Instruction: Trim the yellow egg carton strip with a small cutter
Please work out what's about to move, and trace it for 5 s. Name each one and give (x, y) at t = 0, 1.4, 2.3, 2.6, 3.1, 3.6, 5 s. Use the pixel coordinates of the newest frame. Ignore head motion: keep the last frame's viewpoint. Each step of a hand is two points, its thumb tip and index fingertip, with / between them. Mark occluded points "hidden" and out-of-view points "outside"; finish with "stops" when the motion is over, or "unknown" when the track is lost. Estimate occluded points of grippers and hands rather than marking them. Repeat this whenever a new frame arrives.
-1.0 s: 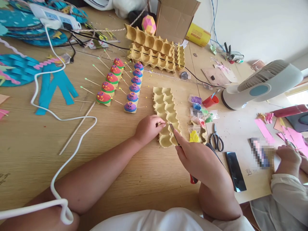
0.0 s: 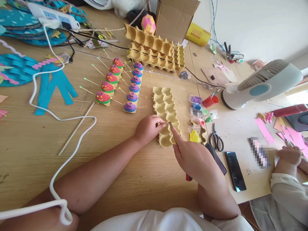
red-handled utility cutter: (177, 144) (175, 141) (173, 137) (177, 140) (178, 143) (178, 143) (180, 142)
right hand: (177, 145)/(174, 128) (174, 143)/(174, 126) (172, 137)/(172, 121) (177, 139)/(175, 123) (179, 144)/(176, 128) (179, 145)/(176, 128) (181, 142)/(181, 143)

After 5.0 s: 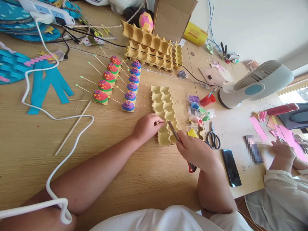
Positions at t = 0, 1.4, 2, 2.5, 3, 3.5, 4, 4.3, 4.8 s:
red-handled utility cutter: (179, 141) (176, 139) (173, 138) (171, 136) (173, 138) (175, 139) (174, 139) (172, 136) (182, 140)
right hand: (180, 140)/(179, 141) (178, 141)/(173, 123) (171, 137)/(171, 121) (171, 135)/(171, 119) (172, 137)/(171, 121) (173, 138)/(171, 122) (173, 139)/(171, 122) (170, 135)/(170, 118) (183, 140)/(178, 121)

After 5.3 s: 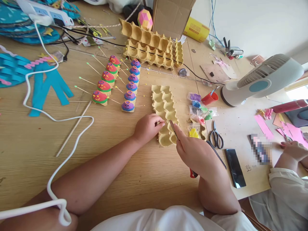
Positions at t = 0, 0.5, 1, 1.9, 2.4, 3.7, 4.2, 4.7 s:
red-handled utility cutter: (180, 142) (178, 143) (179, 142) (176, 139) (175, 141) (173, 137) (178, 137) (175, 137)
right hand: (180, 141)/(175, 123) (179, 143)/(174, 124) (179, 140)/(173, 123) (176, 138)/(173, 120) (173, 140)/(172, 123) (171, 135)/(171, 119) (179, 137)/(180, 137) (176, 139)/(178, 141)

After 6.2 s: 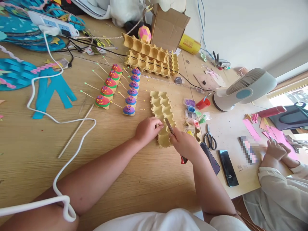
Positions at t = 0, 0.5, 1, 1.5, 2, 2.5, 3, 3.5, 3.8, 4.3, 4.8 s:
yellow two-row egg carton strip: (163, 117) (164, 118) (166, 121) (163, 122) (163, 126) stops
red-handled utility cutter: (173, 135) (179, 131) (179, 133) (176, 132) (173, 137) stops
right hand: (172, 135)/(173, 136) (177, 131)/(180, 135) (177, 133)/(179, 136) (174, 135)/(177, 136) (172, 138)/(175, 140) (170, 139)/(173, 141) (171, 138)/(173, 139) stops

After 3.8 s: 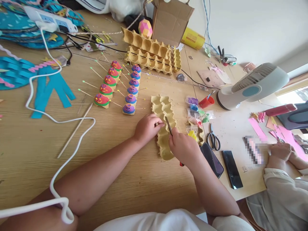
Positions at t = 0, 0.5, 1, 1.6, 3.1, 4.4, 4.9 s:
red-handled utility cutter: (172, 135) (173, 139) (173, 136) (179, 137) (175, 142) (174, 138) (174, 138)
right hand: (173, 137)/(174, 139) (173, 139)/(175, 140) (173, 137)/(174, 139) (179, 140)/(181, 143) (176, 144)/(178, 145) (174, 139)/(176, 141) (173, 137)/(175, 139)

